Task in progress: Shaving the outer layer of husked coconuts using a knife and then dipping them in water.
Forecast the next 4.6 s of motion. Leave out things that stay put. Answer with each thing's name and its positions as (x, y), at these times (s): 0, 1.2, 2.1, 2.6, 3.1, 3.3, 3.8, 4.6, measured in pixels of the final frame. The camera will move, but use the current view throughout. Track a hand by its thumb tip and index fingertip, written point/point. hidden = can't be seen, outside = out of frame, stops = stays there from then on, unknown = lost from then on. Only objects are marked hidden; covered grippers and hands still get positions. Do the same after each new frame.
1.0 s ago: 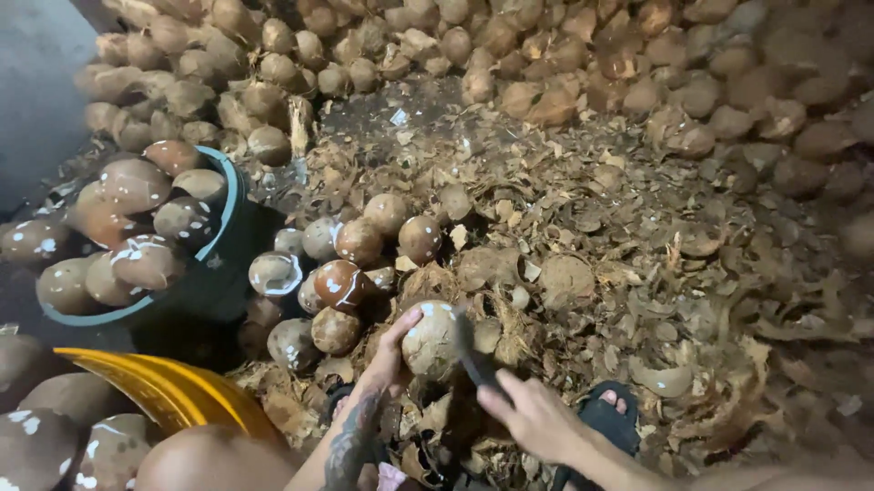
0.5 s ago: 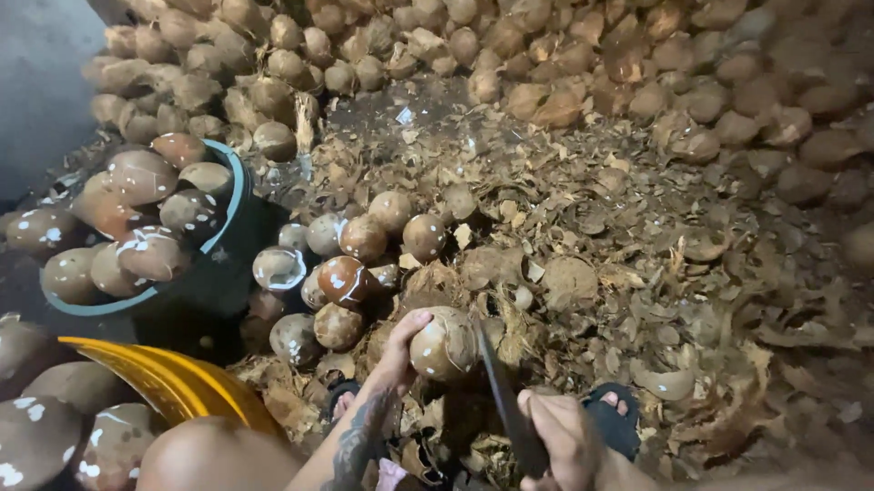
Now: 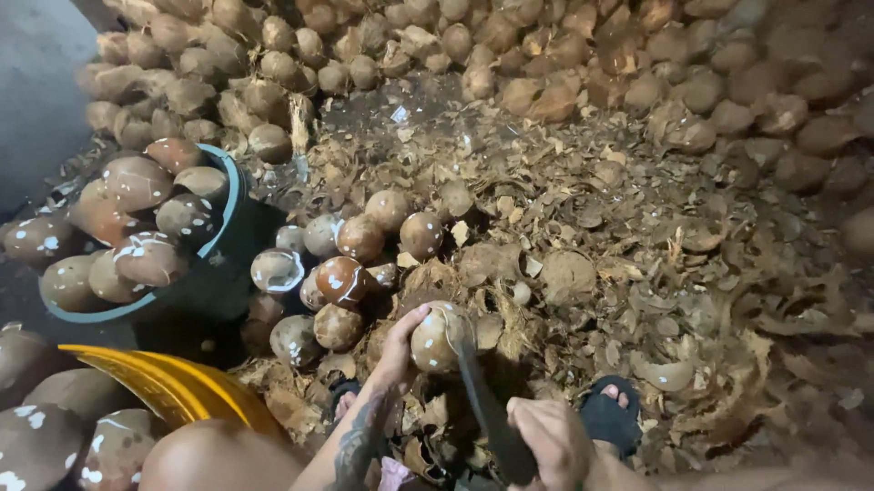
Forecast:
pale brown coconut with white nicks: (441, 338) (421, 325) (404, 306) (411, 309) (411, 303) (411, 309) (409, 312) (424, 329)
large dark knife: (489, 406) (460, 349) (472, 339) (473, 340) (473, 344) (447, 352) (456, 341) (498, 320)
left hand: (426, 311)/(444, 310) (420, 319)/(395, 291) (410, 316)/(373, 280) (400, 318)/(392, 282) (391, 314)/(396, 284) (395, 314)/(390, 284) (388, 317)/(400, 291) (379, 303)/(424, 298)
right hand: (502, 466)/(513, 445) (474, 387)/(481, 408) (483, 369)/(482, 391) (483, 379)/(485, 397) (483, 402)/(489, 406) (475, 400)/(484, 417) (467, 382)/(459, 389) (501, 357)/(505, 388)

